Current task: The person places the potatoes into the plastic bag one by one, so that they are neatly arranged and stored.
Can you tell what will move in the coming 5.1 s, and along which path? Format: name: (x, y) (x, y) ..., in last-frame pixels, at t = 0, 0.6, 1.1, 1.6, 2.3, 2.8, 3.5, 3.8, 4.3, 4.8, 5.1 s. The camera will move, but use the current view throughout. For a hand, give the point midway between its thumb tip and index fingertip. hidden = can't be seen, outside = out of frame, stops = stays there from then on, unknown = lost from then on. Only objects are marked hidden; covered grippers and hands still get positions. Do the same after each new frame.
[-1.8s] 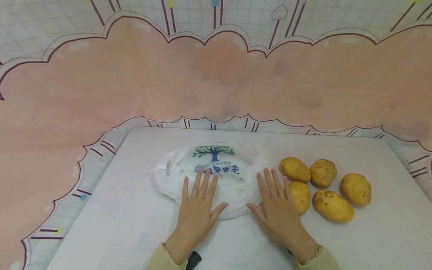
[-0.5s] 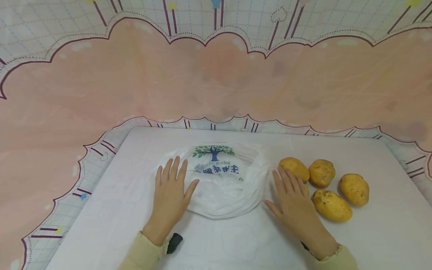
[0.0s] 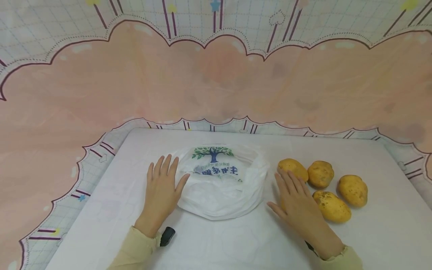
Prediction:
yellow potato: (295, 198) (295, 198) (295, 198) (294, 199) (293, 198) (289, 193) (280, 188) (274, 186) (267, 182) (259, 179) (254, 178)
right hand: (268, 189) (271, 194) (277, 202) (281, 201) (280, 199) (274, 194) (266, 189) (261, 186) (253, 183) (244, 181) (240, 180)

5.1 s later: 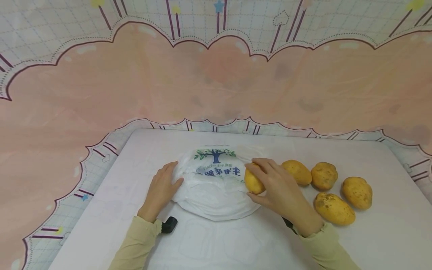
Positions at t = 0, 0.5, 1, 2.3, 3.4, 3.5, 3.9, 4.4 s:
yellow potato: (257, 179) (250, 177) (243, 176) (224, 169) (212, 166) (211, 166) (209, 166) (206, 165)
right hand: (242, 181) (236, 180) (230, 177) (211, 171) (200, 168) (200, 168) (198, 167) (196, 165)

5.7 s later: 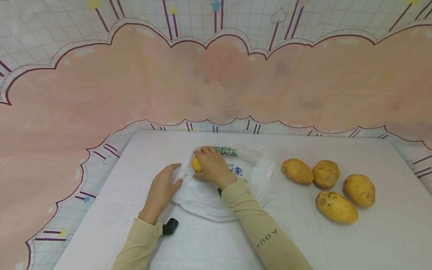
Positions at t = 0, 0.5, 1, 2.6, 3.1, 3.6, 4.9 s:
right hand: (190, 164) (189, 164) (191, 164) (222, 162) (234, 163) (241, 161) (269, 161)

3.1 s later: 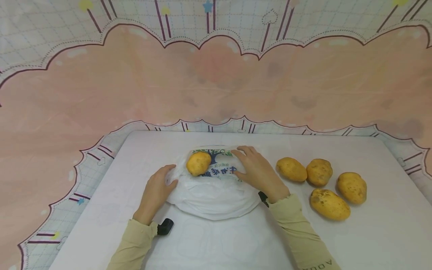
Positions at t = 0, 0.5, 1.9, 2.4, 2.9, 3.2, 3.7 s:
right hand: (228, 162) (236, 161) (263, 160) (270, 162) (273, 163) stops

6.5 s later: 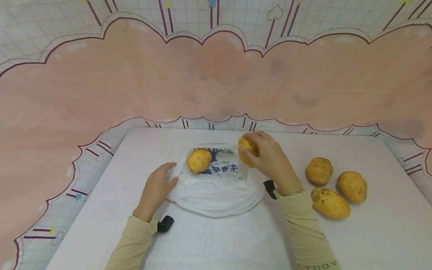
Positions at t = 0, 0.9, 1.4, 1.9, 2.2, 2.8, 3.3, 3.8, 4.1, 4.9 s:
yellow potato: (248, 151) (237, 157) (232, 160) (228, 162) (226, 162) (225, 161) (224, 161) (222, 160) stops
right hand: (238, 144) (227, 150) (221, 154) (217, 156) (216, 156) (214, 155) (213, 154) (212, 153) (214, 153) (221, 155)

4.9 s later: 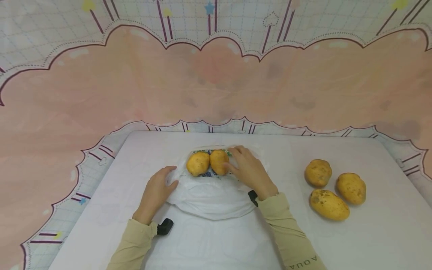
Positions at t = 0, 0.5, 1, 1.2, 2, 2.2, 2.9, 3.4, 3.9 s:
right hand: (220, 157) (230, 157) (239, 155) (243, 154) (263, 154) (266, 155) (278, 156) (285, 156) (291, 157)

